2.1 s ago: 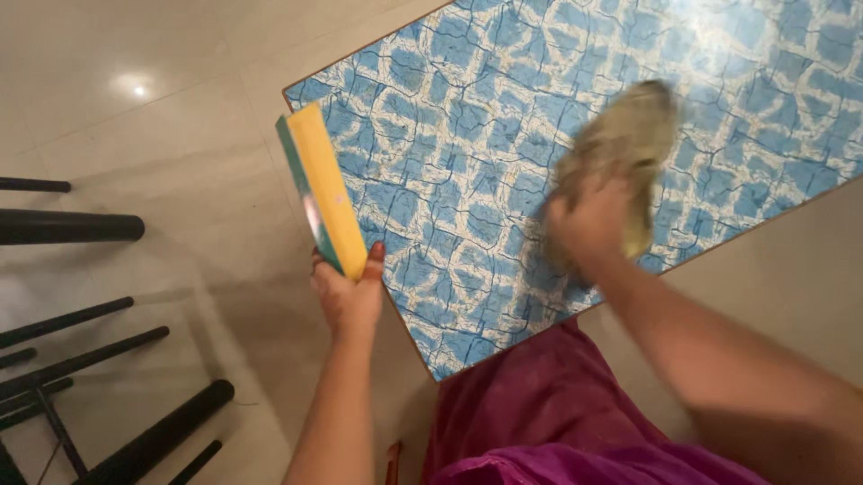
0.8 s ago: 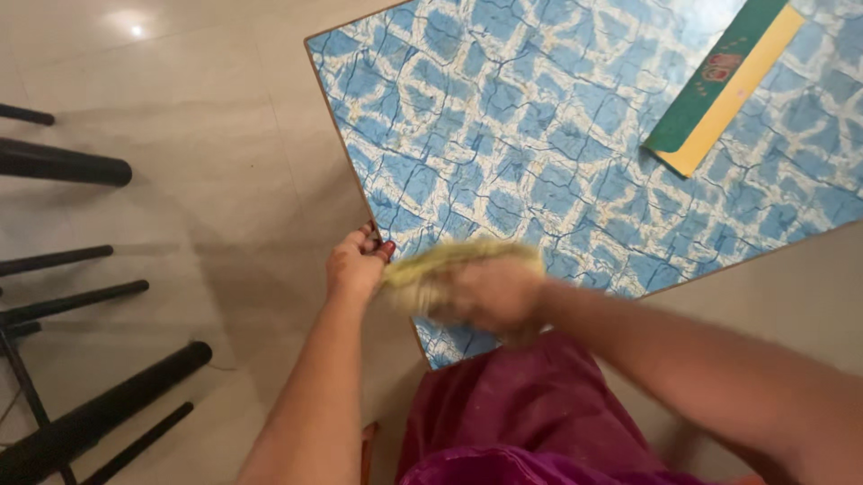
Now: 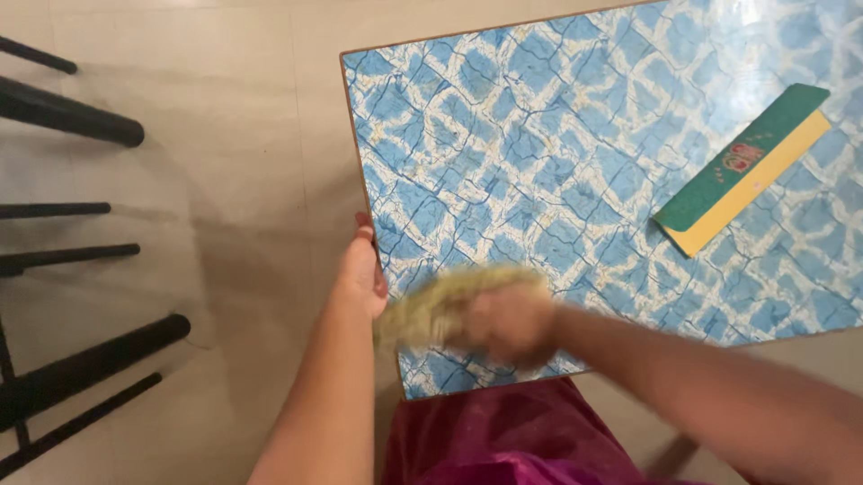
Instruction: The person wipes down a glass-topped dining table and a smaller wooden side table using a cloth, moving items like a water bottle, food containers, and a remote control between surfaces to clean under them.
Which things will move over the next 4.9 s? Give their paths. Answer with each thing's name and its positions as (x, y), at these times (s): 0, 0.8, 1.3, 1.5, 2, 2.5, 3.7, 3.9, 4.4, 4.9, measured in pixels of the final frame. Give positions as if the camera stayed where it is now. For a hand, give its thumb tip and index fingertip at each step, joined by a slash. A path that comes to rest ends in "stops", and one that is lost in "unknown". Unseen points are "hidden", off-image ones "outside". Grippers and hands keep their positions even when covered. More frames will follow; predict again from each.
olive-green cleaning cloth: (456, 307) (445, 305) (438, 38) (394, 179) (532, 14) (482, 288) outside (636, 54) (601, 182) (827, 187)
left hand: (363, 220)/(384, 229) (368, 234)/(357, 229) (373, 240)/(361, 231) (371, 239)/(361, 231) (367, 236)/(353, 231) (369, 232)/(353, 227) (440, 189)/(336, 206) (437, 191)/(332, 206) (425, 203)/(328, 218) (725, 116)/(735, 46)
right hand: (470, 335)/(457, 326) (463, 345)/(433, 341) (412, 109)/(408, 63) (412, 235)/(378, 200) (496, 53)/outside (501, 303)/(474, 303) (634, 39)/(631, 1) (588, 118)/(597, 74) (593, 241)/(573, 228) (766, 236)/(771, 201)

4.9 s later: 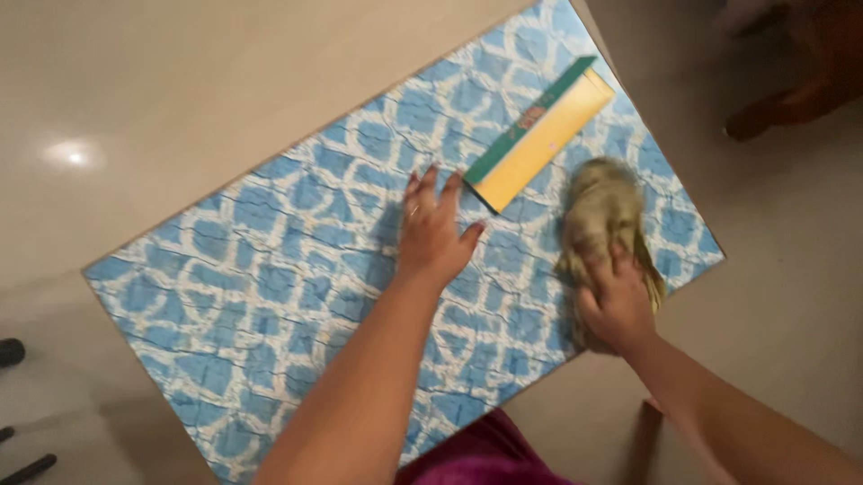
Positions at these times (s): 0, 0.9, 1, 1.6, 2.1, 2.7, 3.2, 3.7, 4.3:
olive-green cleaning cloth: (607, 242) (633, 259) (556, 278) (647, 245) (439, 401) (526, 277) (534, 226) (333, 333) (485, 202)
green and yellow folded card: (539, 135) (250, 305) (244, 327) (239, 347) (239, 347) (216, 356) (224, 359) (216, 383) (217, 391)
left hand: (477, 227)/(455, 175) (323, 349)/(252, 356) (317, 365)/(245, 374) (403, 336)/(310, 286) (407, 333)/(324, 290) (275, 350)/(215, 338) (271, 356)/(231, 337) (247, 358)/(210, 368) (255, 355)/(209, 369)
right hand: (579, 300)/(571, 266) (574, 296)/(593, 256) (515, 339)/(521, 300) (608, 285)/(623, 241) (440, 452)/(418, 425) (475, 319)/(499, 296) (510, 271)/(523, 244) (332, 383)/(324, 365) (429, 225)/(479, 200)

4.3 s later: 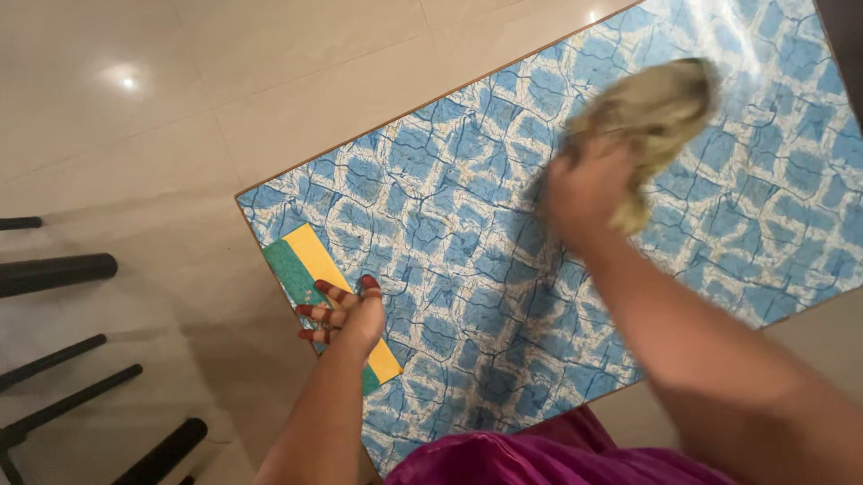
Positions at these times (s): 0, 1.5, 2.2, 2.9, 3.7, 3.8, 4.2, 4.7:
olive-green cleaning cloth: (636, 135) (719, 204) (587, 307) (569, 302) (703, 243) (590, 293) outside (573, 262)
green and yellow folded card: (330, 307) (329, 292) (358, 285) stops
left hand: (366, 278)/(318, 288) (355, 264)/(307, 268) (522, 226)/(427, 226) (527, 235)/(425, 227) (531, 250)/(427, 233) (529, 248)/(427, 234) (533, 246)/(429, 226) (530, 295)/(436, 238)
right hand: (564, 158)/(626, 133) (677, 255)/(682, 224) (600, 364)/(575, 335) (576, 363)/(556, 328) (658, 296)/(668, 259) (606, 345)/(585, 306) (817, 222)/outside (569, 313)/(572, 276)

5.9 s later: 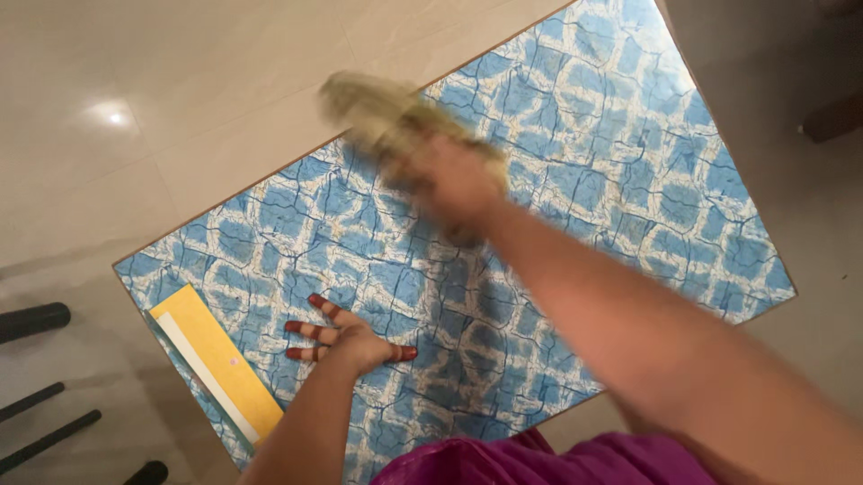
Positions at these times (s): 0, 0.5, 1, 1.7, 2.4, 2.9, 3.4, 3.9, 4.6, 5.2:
olive-green cleaning cloth: (409, 139) (675, 151) (640, 298) outside outside outside hidden hidden hidden hidden
left hand: (419, 348)/(310, 297) (412, 349)/(305, 298) (413, 348)/(303, 290) (379, 454)/(364, 350) outside/(612, 475) unknown
right hand: (426, 192)/(409, 157) (637, 151)/(691, 122) (620, 368)/(612, 328) outside outside unknown

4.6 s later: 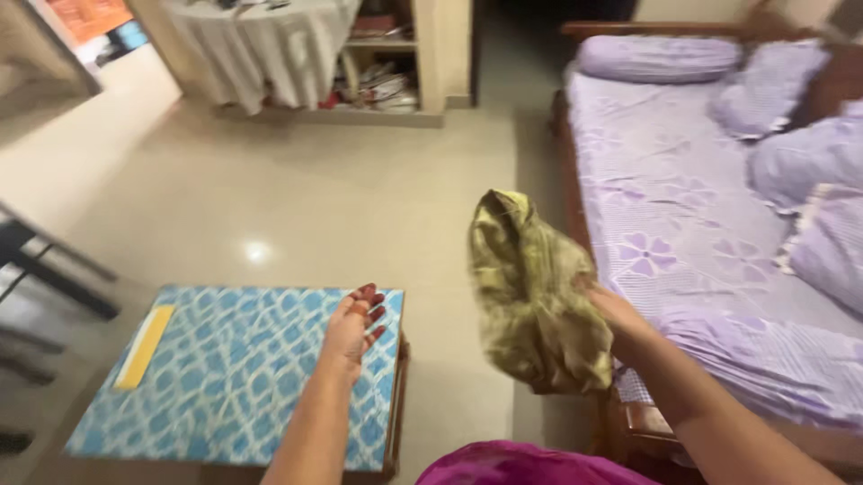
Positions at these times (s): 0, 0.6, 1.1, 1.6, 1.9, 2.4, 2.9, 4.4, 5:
olive-green cleaning cloth: (537, 296) (439, 398) (478, 416) (472, 466) (446, 474) (391, 484) (374, 472) (379, 474) outside
left hand: (366, 293)/(370, 290) (419, 405)/(399, 384) (431, 466)/(401, 433) outside outside outside outside/(337, 482) outside/(336, 479) outside/(357, 481)
right hand: (590, 272)/(563, 273) (471, 305)/(447, 319) (530, 325)/(517, 330) (519, 371)/(512, 376) (491, 390)/(492, 388) (423, 416)/(422, 418) (391, 441)/(385, 438) (381, 446)/(374, 431) (391, 456)/(381, 446)

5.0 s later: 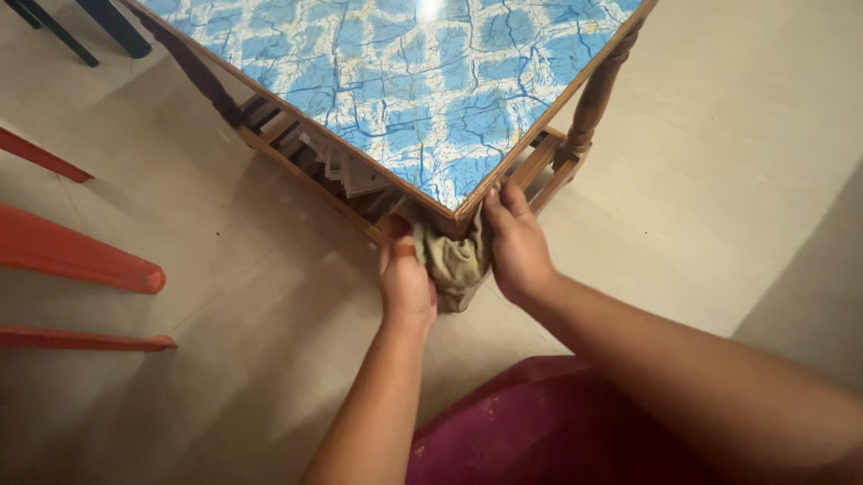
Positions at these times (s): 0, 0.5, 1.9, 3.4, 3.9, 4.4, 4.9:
olive-green cleaning cloth: (452, 259) (446, 287) (452, 265) (532, 141) (584, 114) (483, 176) (593, 104)
left hand: (414, 234)/(409, 205) (412, 242)/(418, 230) (412, 231)/(413, 211) (477, 54)/(469, 50) (477, 53)/(469, 48) (474, 47)/(466, 41) (473, 47)/(464, 43)
right hand: (489, 198)/(479, 181) (463, 218)/(430, 222) (477, 214)/(464, 203) (479, 163)/(467, 113) (567, 65)/(578, 59) (459, 201)/(446, 160) (513, 93)/(555, 59)

